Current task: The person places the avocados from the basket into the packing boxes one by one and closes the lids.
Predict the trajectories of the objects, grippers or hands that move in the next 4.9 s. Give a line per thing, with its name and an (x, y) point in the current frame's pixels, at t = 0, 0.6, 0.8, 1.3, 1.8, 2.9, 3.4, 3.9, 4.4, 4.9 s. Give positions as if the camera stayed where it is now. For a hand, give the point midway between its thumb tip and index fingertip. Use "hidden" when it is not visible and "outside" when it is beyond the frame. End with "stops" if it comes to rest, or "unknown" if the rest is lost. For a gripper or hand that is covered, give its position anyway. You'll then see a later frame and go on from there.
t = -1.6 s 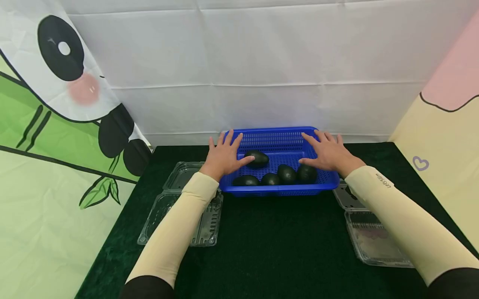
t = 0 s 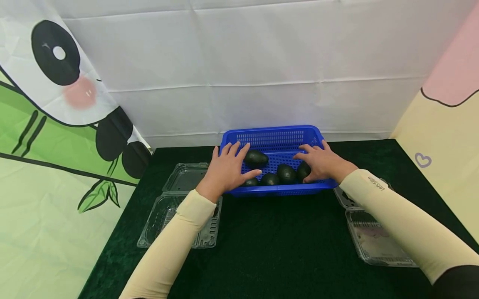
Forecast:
dark green avocado: (304, 172) (303, 174) (303, 174) (303, 175) (303, 170) (317, 148) (333, 151) (344, 160) (353, 170) (362, 186)
right hand: (290, 168) (293, 173) (293, 174) (293, 175) (293, 170) (306, 150) (321, 154) (332, 162) (341, 173) (349, 189)

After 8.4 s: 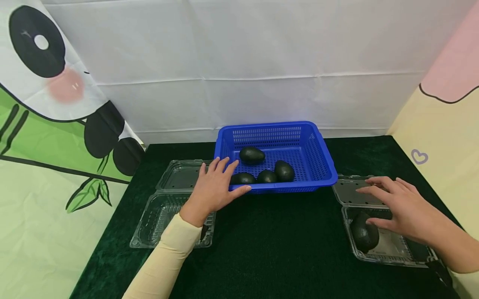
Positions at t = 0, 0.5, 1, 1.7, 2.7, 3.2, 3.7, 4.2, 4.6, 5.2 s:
right hand: (354, 208) (341, 177) (323, 162) (294, 157) (272, 165) (270, 168) (269, 171) (270, 175) (272, 176) (276, 172)

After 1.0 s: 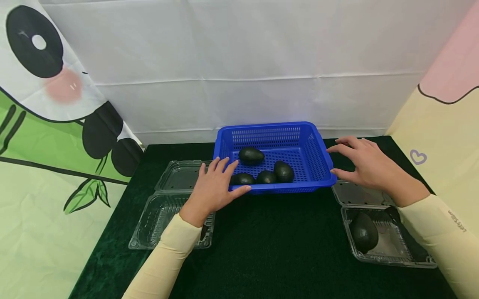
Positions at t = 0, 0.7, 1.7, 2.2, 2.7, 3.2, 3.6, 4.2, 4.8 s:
dark green avocado: (284, 172) (284, 172) (284, 172) (283, 172) (282, 172) (281, 174) (282, 174) (286, 170) (291, 161)
right hand: (322, 162) (294, 158) (272, 166) (269, 169) (269, 171) (269, 176) (271, 176) (275, 173) (278, 164)

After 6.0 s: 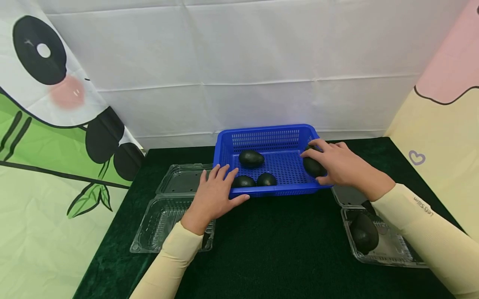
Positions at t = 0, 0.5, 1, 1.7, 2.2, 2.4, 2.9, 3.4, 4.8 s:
dark green avocado: (314, 164) (336, 166) (351, 172) (369, 186) (381, 202) (386, 207) (392, 219) (396, 227) (392, 238)
right hand: (301, 168) (321, 170) (336, 176) (353, 188) (365, 202) (369, 208) (373, 221) (378, 228) (375, 239)

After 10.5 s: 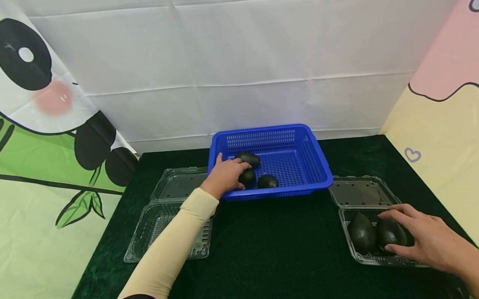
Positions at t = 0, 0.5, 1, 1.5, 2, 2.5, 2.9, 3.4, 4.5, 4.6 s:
dark green avocado: (246, 178) (247, 178) (247, 178) (246, 178) (242, 170) (230, 173) (218, 179) (198, 188) (173, 211) (173, 212)
left hand: (242, 176) (242, 176) (242, 176) (241, 176) (237, 170) (226, 172) (214, 178) (193, 188) (168, 210) (168, 211)

